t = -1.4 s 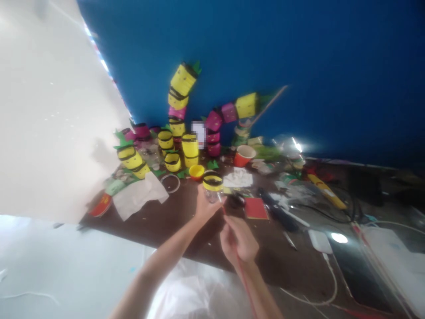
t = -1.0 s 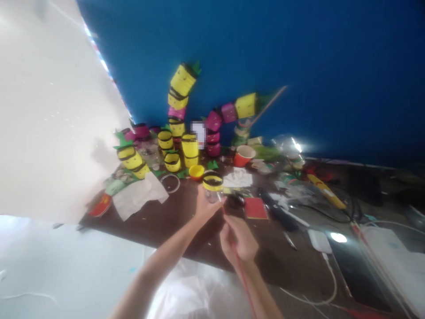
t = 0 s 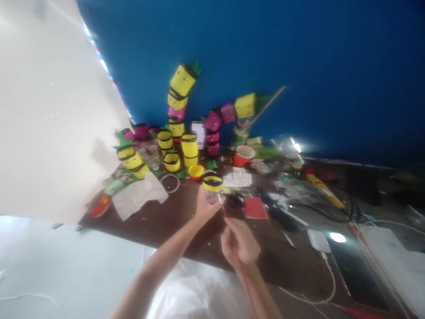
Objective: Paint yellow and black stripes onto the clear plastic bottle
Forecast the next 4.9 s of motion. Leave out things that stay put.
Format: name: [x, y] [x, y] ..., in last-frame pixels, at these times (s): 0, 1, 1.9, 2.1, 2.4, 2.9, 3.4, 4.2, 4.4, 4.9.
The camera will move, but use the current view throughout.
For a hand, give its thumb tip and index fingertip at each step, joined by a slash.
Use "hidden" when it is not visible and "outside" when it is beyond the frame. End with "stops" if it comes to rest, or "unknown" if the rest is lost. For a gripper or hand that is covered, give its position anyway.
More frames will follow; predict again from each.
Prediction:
long red paintbrush: [238, 252] [236, 251] [234, 251] [235, 252] [234, 251] [238, 254] [247, 254] [268, 246] [276, 249] [272, 246]
right hand: [229, 226]/[225, 221] [228, 225]/[223, 219] [226, 225]/[222, 220] [227, 226]/[222, 220] [226, 225]/[221, 220] [229, 228]/[224, 223] [228, 220]/[224, 213] [240, 211]/[237, 209] [248, 213]/[244, 211] [245, 212]/[240, 210]

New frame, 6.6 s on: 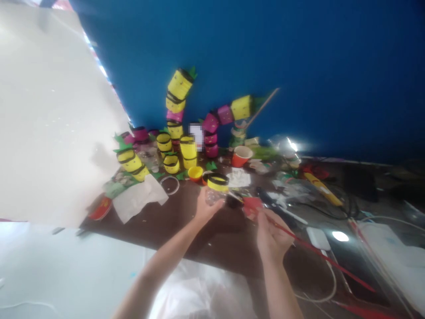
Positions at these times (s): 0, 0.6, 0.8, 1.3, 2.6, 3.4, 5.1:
clear plastic bottle with yellow and black stripes: [215, 190] [214, 189] [214, 189] [215, 190] [215, 193] [216, 196] [209, 196]
long red paintbrush: [291, 235] [283, 237] [281, 239] [285, 234] [282, 220] [290, 221] [280, 219]
left hand: [223, 200]/[214, 190] [223, 199]/[212, 190] [222, 199]/[212, 189] [219, 200]/[217, 192] [215, 198]/[220, 192] [209, 194]/[224, 197] [197, 187]/[214, 199]
right hand: [257, 210]/[254, 208] [249, 213]/[245, 210] [247, 213]/[244, 211] [252, 212]/[249, 208] [257, 205]/[254, 206] [268, 205]/[263, 206] [262, 205]/[259, 205]

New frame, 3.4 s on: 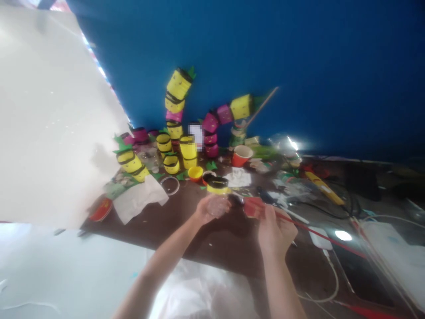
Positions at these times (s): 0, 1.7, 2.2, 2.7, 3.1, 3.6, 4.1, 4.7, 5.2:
clear plastic bottle with yellow and black stripes: [217, 196] [209, 196] [189, 193] [195, 195] [200, 197] [201, 198] [200, 197] [201, 189] [188, 177]
long red paintbrush: [292, 222] [281, 219] [288, 226] [277, 221] [264, 218] [262, 217] [262, 217] [286, 225] [285, 226]
left hand: [209, 194]/[225, 197] [197, 188]/[214, 199] [188, 189]/[193, 203] [195, 190]/[200, 202] [200, 191]/[206, 203] [200, 190]/[206, 204] [200, 191]/[204, 206] [188, 186]/[209, 188] [197, 181]/[191, 174]
right hand: [269, 206]/[264, 206] [263, 205]/[260, 206] [274, 214]/[270, 215] [263, 214]/[258, 216] [244, 206]/[239, 208] [244, 206]/[239, 207] [246, 206]/[240, 207] [267, 209]/[264, 209] [260, 208]/[257, 206]

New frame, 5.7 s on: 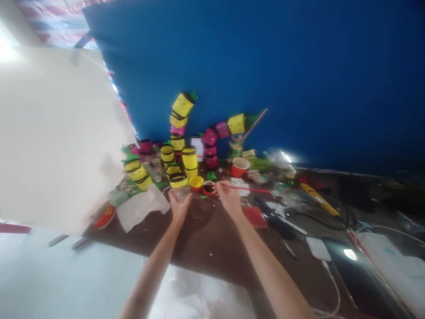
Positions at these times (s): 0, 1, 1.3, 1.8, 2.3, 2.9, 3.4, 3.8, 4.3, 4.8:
clear plastic bottle with yellow and black stripes: [188, 186] [185, 189] [184, 189] [190, 190] [201, 198] [201, 199] [202, 201] [203, 201] [202, 202] [200, 198]
long red paintbrush: [236, 187] [208, 170] [217, 170] [255, 203] [254, 222] [253, 229] [247, 237] [251, 238] [256, 240] [263, 247]
right hand: [216, 182]/[216, 185] [200, 174]/[199, 179] [207, 173]/[206, 177] [245, 196]/[243, 198] [236, 212]/[234, 212] [230, 215]/[229, 214] [222, 220]/[221, 218] [226, 219]/[224, 218] [230, 221]/[228, 219] [236, 225]/[232, 222]

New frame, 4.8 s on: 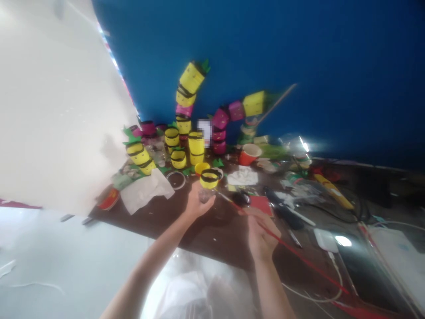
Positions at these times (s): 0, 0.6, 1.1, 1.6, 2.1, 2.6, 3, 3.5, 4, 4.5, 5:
clear plastic bottle with yellow and black stripes: [208, 185] [209, 187] [209, 186] [218, 171] [211, 174] [208, 184] stops
long red paintbrush: [279, 240] [267, 242] [265, 242] [295, 250] [292, 249] [267, 241] [266, 236] [271, 237] [269, 238] stops
left hand: [212, 197]/[204, 183] [213, 197]/[203, 181] [213, 196]/[203, 181] [216, 181]/[213, 168] [215, 183]/[206, 169] [212, 194]/[200, 180] stops
right hand: [248, 215]/[244, 212] [237, 215]/[233, 212] [236, 215]/[233, 213] [281, 232]/[277, 232] [266, 223]/[263, 220] [240, 214]/[235, 211] [240, 212]/[236, 209] [244, 212]/[240, 209] [241, 212]/[237, 209] stops

